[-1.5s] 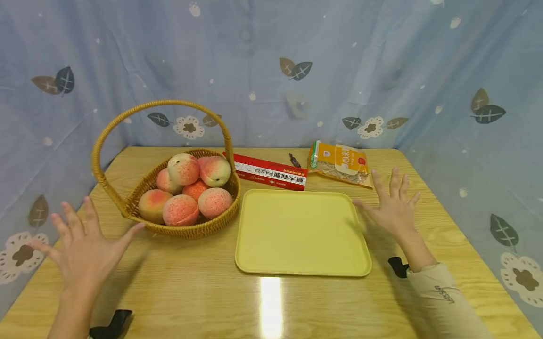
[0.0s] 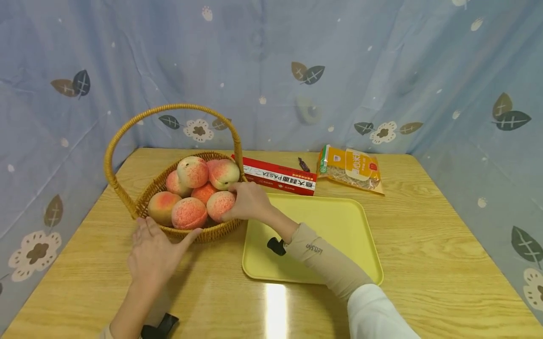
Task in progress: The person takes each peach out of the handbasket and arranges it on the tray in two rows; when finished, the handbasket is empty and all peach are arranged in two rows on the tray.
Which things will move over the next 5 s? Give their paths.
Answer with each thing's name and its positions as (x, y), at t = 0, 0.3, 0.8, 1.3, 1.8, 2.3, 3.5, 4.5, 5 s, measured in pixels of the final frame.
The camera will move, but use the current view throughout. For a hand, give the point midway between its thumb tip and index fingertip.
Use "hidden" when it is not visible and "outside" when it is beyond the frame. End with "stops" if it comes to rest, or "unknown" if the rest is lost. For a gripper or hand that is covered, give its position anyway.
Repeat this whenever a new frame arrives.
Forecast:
pink speckled peach: (221, 205) (221, 198) (258, 183) (271, 201) (263, 197) stops
pink speckled peach: (189, 214) (189, 214) (189, 214) (189, 214) (189, 214) (189, 214) (187, 214) (222, 192) (273, 182)
right hand: (222, 205) (224, 195) (265, 179) (278, 196) (259, 190) (263, 198) (183, 218) (226, 192) (280, 179)

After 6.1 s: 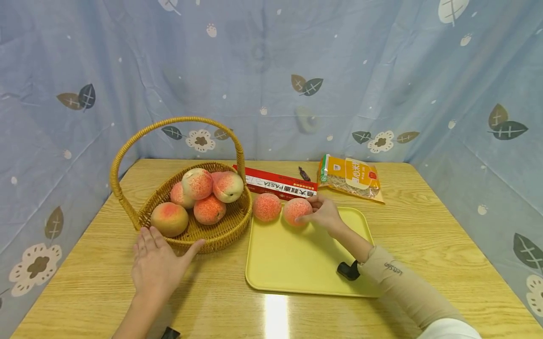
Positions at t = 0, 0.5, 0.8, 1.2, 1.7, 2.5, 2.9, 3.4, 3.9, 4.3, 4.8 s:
pink and cream peach: (227, 187) (227, 187) (227, 187) (227, 187) (227, 187) (224, 190) (222, 194) (224, 210) (231, 203) (256, 199) (295, 194)
right hand: (303, 211) (302, 208) (301, 206) (285, 186) (236, 186) (226, 192) (224, 197) (223, 207) (231, 204) (258, 200) (299, 194)

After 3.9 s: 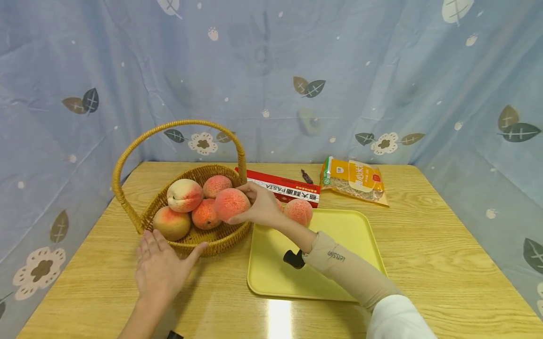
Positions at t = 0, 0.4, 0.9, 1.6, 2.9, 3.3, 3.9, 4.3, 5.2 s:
pink and cream peach: (232, 205) (257, 201) (296, 197) (323, 195) (327, 215) stops
right hand: (232, 207) (259, 203) (301, 196) (327, 195) (332, 213) (334, 212) (313, 194) (243, 197) (212, 207)

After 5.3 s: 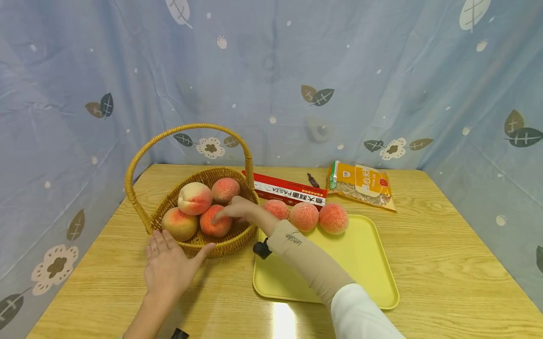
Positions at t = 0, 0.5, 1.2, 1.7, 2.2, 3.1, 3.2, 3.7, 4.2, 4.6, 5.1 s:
red speckled peach: (216, 220) (218, 223) (253, 198) (290, 199) (315, 203) (353, 202) (357, 204) (366, 215) (363, 218) stops
right hand: (218, 219) (218, 224) (256, 198) (296, 199) (322, 204) (361, 204) (366, 205) (371, 216) (366, 220) (365, 219) (356, 200)

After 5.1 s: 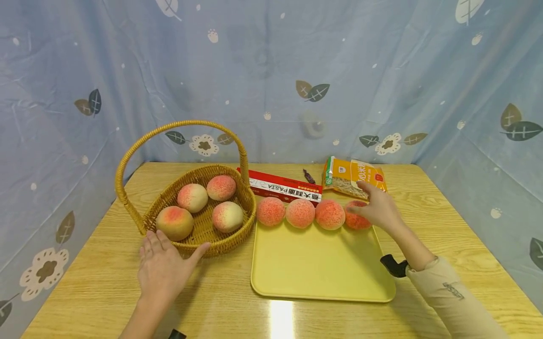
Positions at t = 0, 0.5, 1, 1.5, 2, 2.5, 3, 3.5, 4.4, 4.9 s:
cream and pink peach: (227, 217) (227, 217) (227, 217) (215, 224) (217, 227) (216, 217) (235, 207) (263, 207) (276, 233) (279, 237)
right hand: (352, 197) (273, 203) (227, 202) (214, 223) (217, 233) (217, 218) (238, 206) (267, 207) (280, 231) (282, 238)

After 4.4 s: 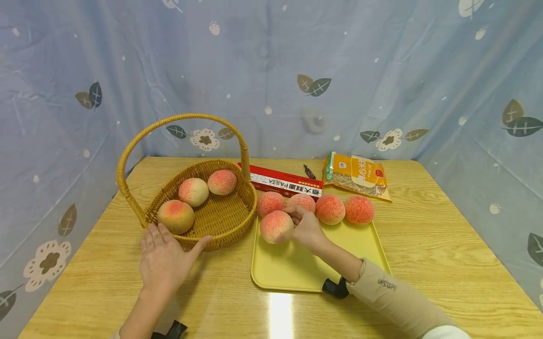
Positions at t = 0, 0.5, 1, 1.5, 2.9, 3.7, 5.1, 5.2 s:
yellow peach with red blush: (176, 217) (176, 217) (176, 217) (176, 217) (174, 218) (174, 220) (188, 193) (192, 193)
right hand: (280, 226) (283, 232) (276, 226) (279, 223) (175, 210) (172, 215) (188, 193) (193, 191)

